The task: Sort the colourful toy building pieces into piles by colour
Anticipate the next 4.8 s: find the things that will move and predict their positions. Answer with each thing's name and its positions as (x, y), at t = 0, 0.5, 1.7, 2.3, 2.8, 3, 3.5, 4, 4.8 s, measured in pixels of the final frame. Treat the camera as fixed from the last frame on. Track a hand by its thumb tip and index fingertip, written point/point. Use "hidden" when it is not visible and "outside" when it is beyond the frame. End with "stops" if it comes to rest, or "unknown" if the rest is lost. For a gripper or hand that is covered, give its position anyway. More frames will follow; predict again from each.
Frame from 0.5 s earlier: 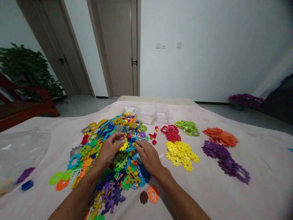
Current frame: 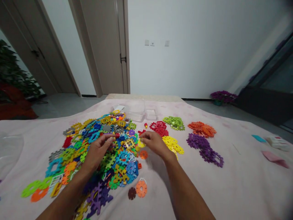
yellow snowflake disc: hidden hidden hidden (89, 135) (107, 139) (115, 142) (126, 139) hidden hidden
left hand: (115, 137)/(115, 136) (96, 126)/(95, 125) (97, 133)/(97, 128) (91, 131)/(91, 130) (108, 137)/(107, 128) (116, 140)/(115, 129) (107, 137)/(106, 137) (106, 129)/(107, 126) (90, 136)/(87, 140)
right hand: (142, 140)/(139, 140) (143, 138)/(140, 139) (133, 141)/(131, 144) (135, 141)/(132, 143) (123, 145)/(120, 144) (121, 142)/(120, 144) (128, 137)/(129, 143) (162, 134)/(162, 134) (134, 142)/(131, 144)

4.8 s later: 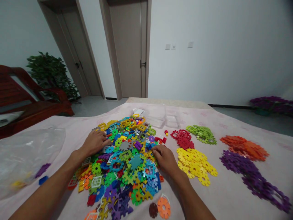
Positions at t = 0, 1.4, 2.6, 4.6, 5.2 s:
bunch of red toy pieces: (183, 138) (183, 138) (183, 138) (180, 138) (164, 138)
left hand: (113, 138)/(110, 141) (119, 135)/(118, 134) (121, 133)/(119, 134) (104, 138)/(101, 134) (104, 138)/(101, 134)
right hand: (155, 151)/(151, 152) (155, 150)/(151, 150) (186, 143)/(181, 141) (176, 145)/(180, 131) (181, 150)/(178, 139)

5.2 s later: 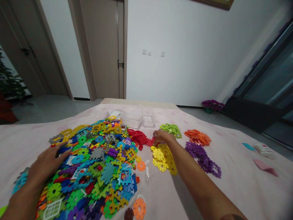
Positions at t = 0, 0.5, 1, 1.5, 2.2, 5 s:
bunch of red toy pieces: (140, 138) (135, 136) (116, 130) (113, 131) (113, 131) (106, 137)
left hand: (69, 148)/(64, 143) (69, 148)/(64, 143) (64, 149)/(66, 143) (83, 148)/(85, 148) (73, 146)/(73, 152) (61, 147)/(60, 148)
right hand: (155, 147)/(153, 137) (142, 147)/(140, 132) (117, 134)/(115, 125) (100, 149)/(94, 151) (91, 146)/(87, 145) (110, 141)/(108, 131)

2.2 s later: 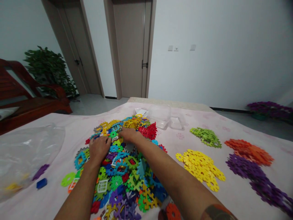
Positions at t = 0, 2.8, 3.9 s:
bunch of red toy pieces: (148, 131) (135, 134) (99, 153)
left hand: (110, 138)/(110, 143) (102, 137)/(101, 138) (93, 134)/(96, 135)
right hand: (123, 140)/(120, 139) (140, 139)/(138, 129) (106, 158)/(100, 150)

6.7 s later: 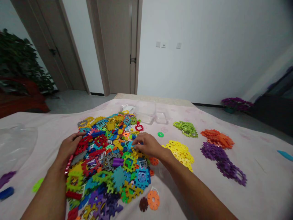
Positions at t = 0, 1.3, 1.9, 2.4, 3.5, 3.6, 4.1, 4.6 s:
green snowflake disc: hidden (131, 138) (134, 133) (160, 133) stops
yellow square frame piece: (130, 162) (130, 162) (130, 162) (130, 162) (131, 153) (128, 143) hidden hidden
green snowflake disc: hidden hidden hidden hidden hidden hidden (124, 165) (147, 136)
right hand: (134, 147)/(132, 146) (131, 137)/(131, 138) (137, 129)/(137, 131) (162, 132)/(162, 133) (131, 160)/(132, 161) (127, 150)/(129, 153) (125, 167)/(123, 161) (150, 135)/(149, 134)

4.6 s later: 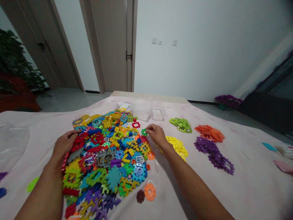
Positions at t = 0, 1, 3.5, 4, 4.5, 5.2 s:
green snowflake disc: (144, 132) (156, 131) hidden hidden hidden hidden
right hand: (147, 131)/(146, 131) (128, 174)/(123, 165) (123, 173)/(119, 174) (124, 176)/(119, 173) (119, 166)/(121, 163) (142, 151)/(141, 137)

